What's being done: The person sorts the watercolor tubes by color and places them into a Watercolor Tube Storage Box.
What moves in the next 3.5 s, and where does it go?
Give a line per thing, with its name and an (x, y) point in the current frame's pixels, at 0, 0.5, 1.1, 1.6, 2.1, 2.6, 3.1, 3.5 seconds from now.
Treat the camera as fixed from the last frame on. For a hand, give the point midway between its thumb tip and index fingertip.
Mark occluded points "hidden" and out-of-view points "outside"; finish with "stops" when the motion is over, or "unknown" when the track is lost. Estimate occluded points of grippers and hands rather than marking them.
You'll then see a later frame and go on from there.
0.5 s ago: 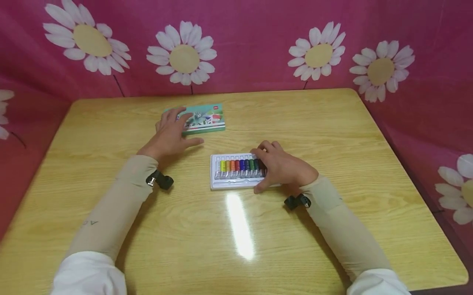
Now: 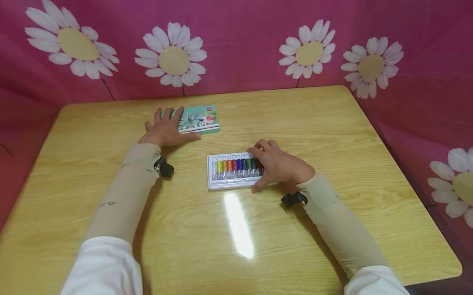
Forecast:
white plastic paint tray: (243, 170) (246, 169) (254, 163) (257, 160) (259, 158) (258, 159) (251, 160) (247, 161)
green illustrated watercolor box: (189, 121) (189, 127) (184, 141) (186, 155) (194, 161) (195, 162) (203, 163) (206, 163)
left hand: (197, 121) (196, 128) (191, 140) (195, 153) (201, 159) (203, 159) (209, 161) (212, 162)
right hand: (250, 170) (253, 168) (260, 164) (264, 161) (264, 159) (264, 159) (258, 161) (253, 163)

